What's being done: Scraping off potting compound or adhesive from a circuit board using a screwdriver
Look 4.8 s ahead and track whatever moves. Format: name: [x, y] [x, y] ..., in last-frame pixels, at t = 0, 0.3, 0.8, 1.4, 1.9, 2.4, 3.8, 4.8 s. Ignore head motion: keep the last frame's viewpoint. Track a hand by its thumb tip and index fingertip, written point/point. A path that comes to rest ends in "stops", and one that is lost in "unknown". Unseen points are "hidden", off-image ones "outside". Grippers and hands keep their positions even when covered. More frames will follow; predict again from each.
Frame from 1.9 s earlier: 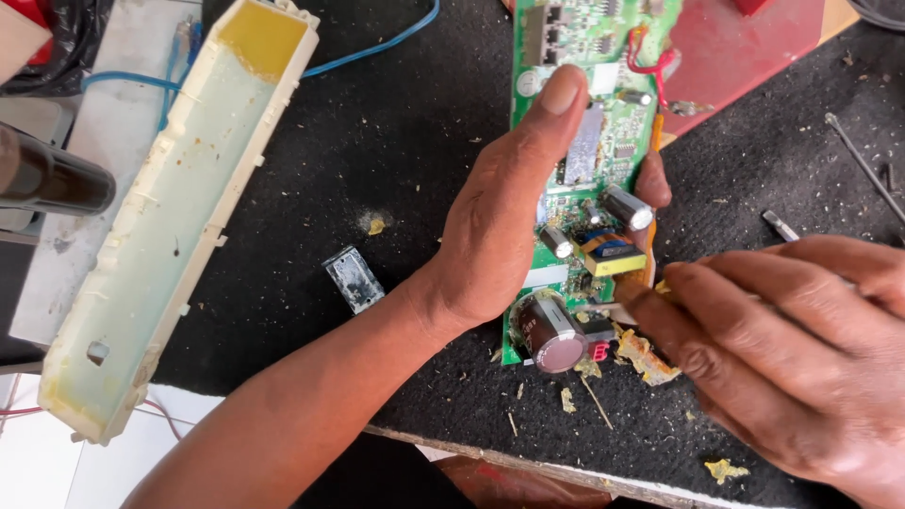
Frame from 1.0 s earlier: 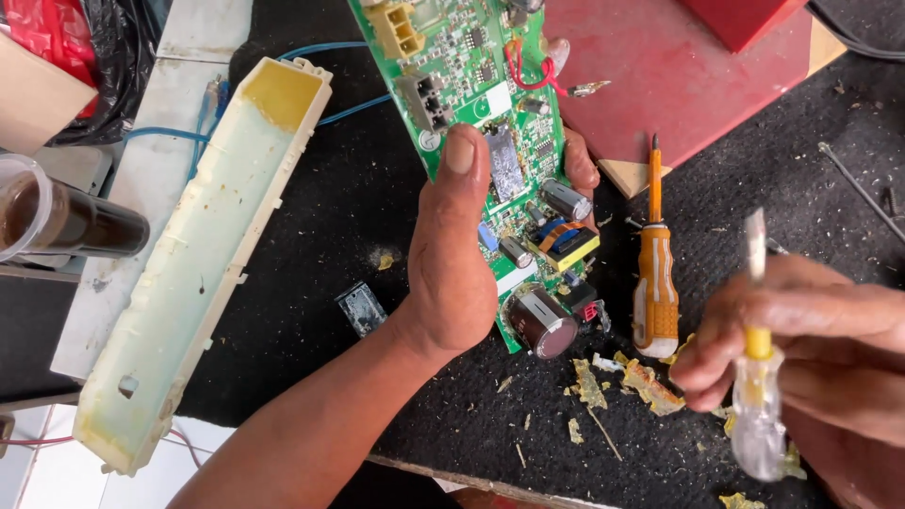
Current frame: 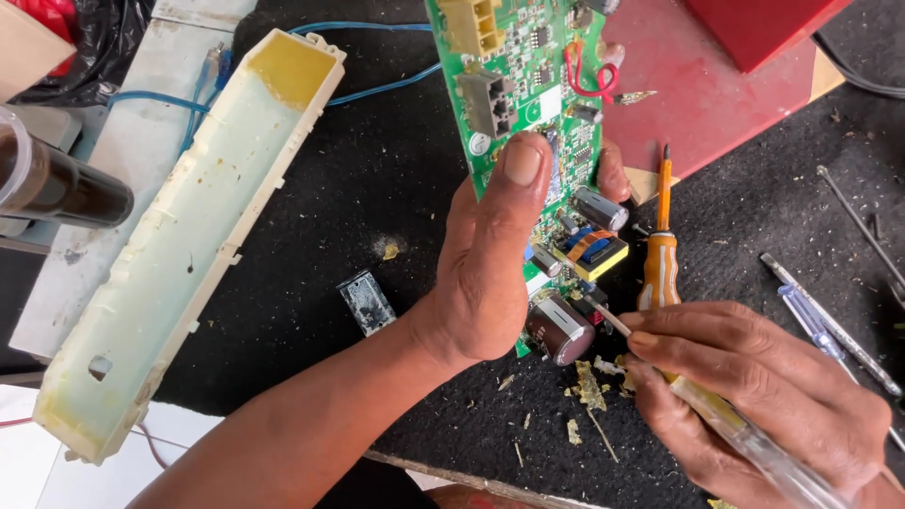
green circuit board: [544, 141] [539, 134] [544, 143] [567, 155] [575, 168] [574, 161] [587, 156] [566, 153]
clear-handled tester screwdriver: [714, 410] [715, 405] [687, 411] [675, 421] [706, 413] [703, 441] [707, 437] [712, 415]
left hand: [529, 152]/[612, 205] [519, 152]/[599, 198] [533, 177]/[605, 213] [557, 210]/[587, 178] [561, 230]/[575, 183] [563, 193]/[639, 226] [573, 184]/[646, 220] [548, 211]/[576, 189]
right hand: [632, 367]/[639, 347] [632, 369]/[651, 342] [620, 379]/[629, 353] [608, 385]/[617, 355] [624, 375]/[628, 357] [707, 444]/[623, 366] [643, 388]/[627, 358] [634, 372]/[632, 349]

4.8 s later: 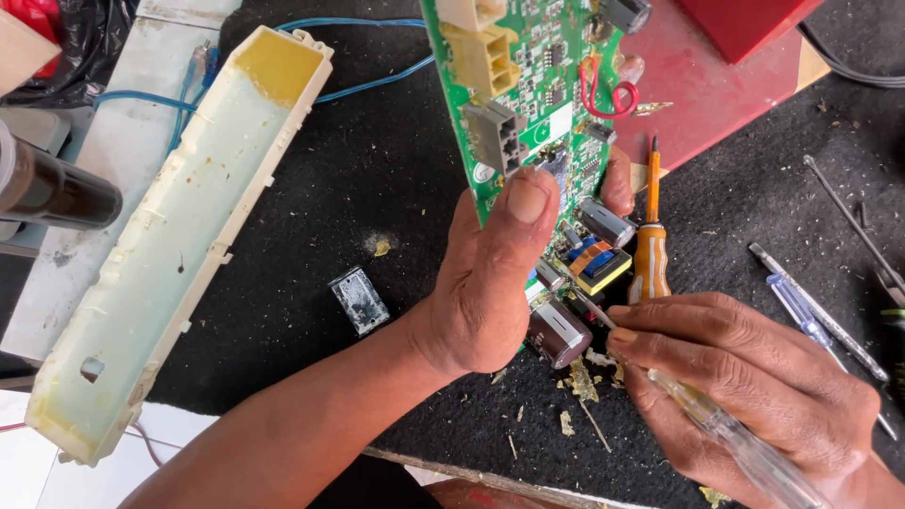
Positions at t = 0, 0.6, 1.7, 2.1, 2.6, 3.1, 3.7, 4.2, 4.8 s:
green circuit board: [552, 147] [560, 149] [536, 144] [529, 141] [538, 140] [537, 146] [548, 150] [545, 148] [535, 145]
clear-handled tester screwdriver: [696, 404] [693, 411] [679, 401] [675, 398] [670, 407] [669, 409] [693, 407] [681, 408] [671, 405]
left hand: [535, 206]/[563, 184] [545, 197]/[569, 225] [536, 183]/[617, 199] [521, 178]/[598, 200] [539, 198]/[579, 165] [536, 191]/[604, 200] [540, 191]/[615, 205] [538, 185]/[622, 201] [534, 181]/[609, 198]

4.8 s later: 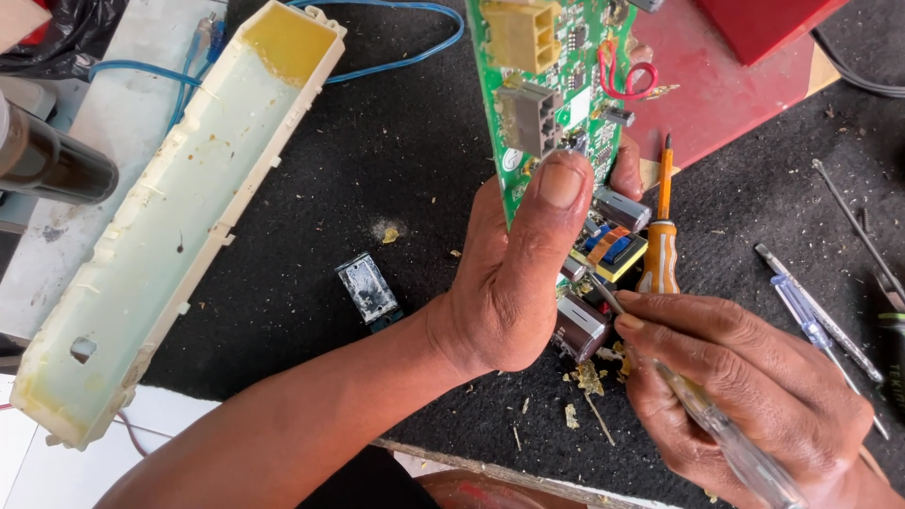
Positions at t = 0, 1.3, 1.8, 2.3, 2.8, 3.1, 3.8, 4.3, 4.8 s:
left hand: [573, 166]/[641, 188] [554, 154]/[629, 187] [556, 162]/[635, 187] [563, 201]/[587, 163] [553, 174]/[610, 171] [557, 176]/[620, 186] [561, 201]/[620, 194] [563, 169]/[647, 199] [565, 170]/[653, 193]
right hand: [626, 352]/[628, 335] [632, 351]/[627, 335] [629, 355]/[623, 338] [629, 349]/[620, 336] [632, 351]/[618, 338] [635, 362]/[615, 335] [642, 359]/[621, 339] [634, 355]/[619, 338] [633, 369]/[618, 341]

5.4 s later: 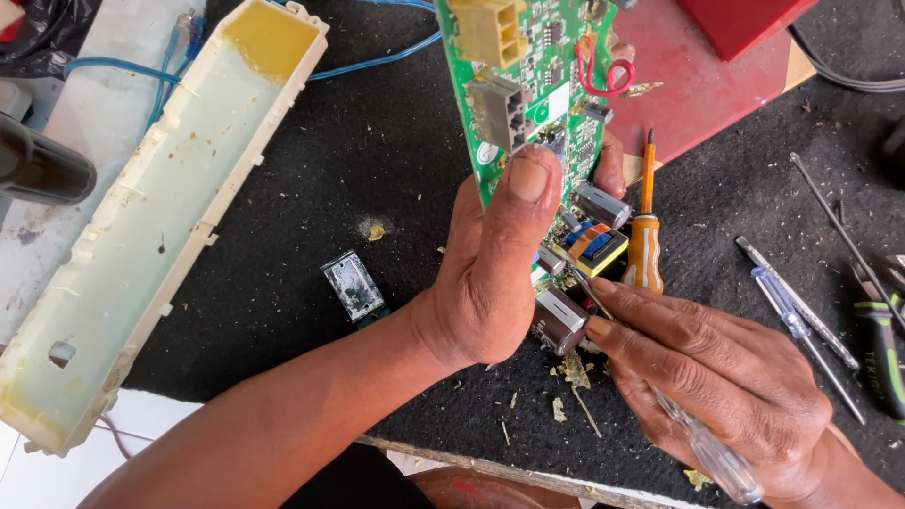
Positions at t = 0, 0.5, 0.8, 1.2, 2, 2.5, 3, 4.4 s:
green circuit board: [550, 124] [555, 130] [555, 126] [558, 123] [562, 126] [566, 116] [570, 124] [562, 120]
clear-handled tester screwdriver: [667, 406] [675, 415] [674, 412] [673, 406] [717, 368] [730, 341] [737, 347] [706, 385]
left hand: [538, 177]/[596, 166] [544, 184]/[578, 150] [549, 164]/[623, 191] [546, 183]/[597, 174] [552, 163]/[618, 202] [546, 136]/[618, 200] [553, 112]/[629, 197] [558, 153]/[604, 214]
right hand: [612, 359]/[597, 332] [606, 364]/[607, 336] [607, 360]/[597, 329] [604, 349]/[596, 326] [650, 316]/[658, 307] [658, 306]/[647, 281] [655, 315]/[646, 304] [621, 376]/[596, 354]

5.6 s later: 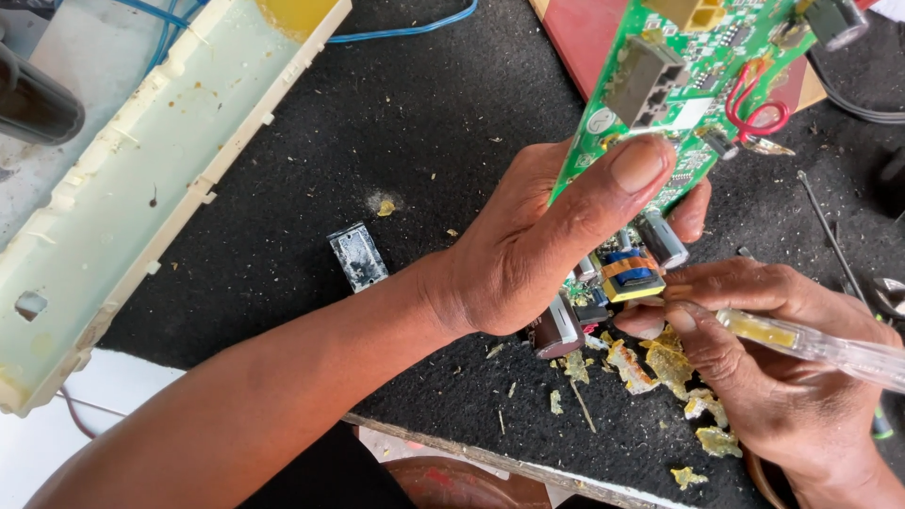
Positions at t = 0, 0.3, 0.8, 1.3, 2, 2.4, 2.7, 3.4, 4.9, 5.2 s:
green circuit board: [672, 136] [685, 144] [688, 149] [696, 155] [669, 122] [644, 106] [648, 104] [611, 111] [678, 119] [667, 117]
clear-handled tester screwdriver: [775, 335] [773, 327] [791, 341] [781, 312] [684, 416] [669, 419] [686, 414] [780, 370] [774, 397] [826, 386]
left hand: [649, 151]/[671, 234] [664, 164]/[682, 239] [652, 189]/[702, 241] [673, 193]/[644, 257] [663, 152]/[677, 224] [640, 122]/[668, 203] [637, 123]/[667, 207] [569, 102]/[607, 82] [648, 91]/[724, 194] [636, 90]/[723, 177]
right hand: [685, 318]/[678, 303] [676, 314]/[676, 305] [701, 315]/[695, 306] [682, 297]/[678, 302] [625, 372]/[625, 349] [611, 380]/[613, 350] [627, 367]/[633, 351] [687, 329]/[676, 322] [685, 356]/[678, 355] [733, 331]/[702, 337]

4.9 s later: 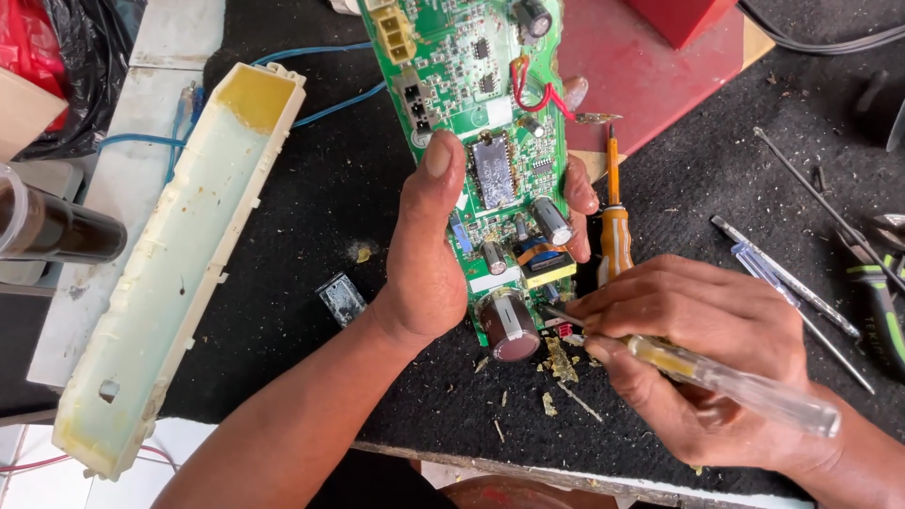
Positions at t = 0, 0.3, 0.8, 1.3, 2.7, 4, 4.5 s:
green circuit board: [492, 150] [488, 149] [483, 137] [511, 150] [534, 133] stops
clear-handled tester screwdriver: [684, 366] [730, 348] [745, 350] [713, 338] [709, 342] [694, 333] [666, 357]
left hand: [445, 141]/[570, 195] [443, 139]/[567, 181] [443, 120]/[578, 169] [480, 125]/[593, 176] [499, 106]/[612, 150] [502, 104]/[616, 133] [502, 105]/[608, 152]
right hand: [595, 342]/[599, 341] [634, 311]/[621, 320] [622, 336]/[618, 337] [610, 332]/[606, 331] [618, 354]/[622, 315] [627, 352]/[612, 314] [608, 377]/[585, 333]

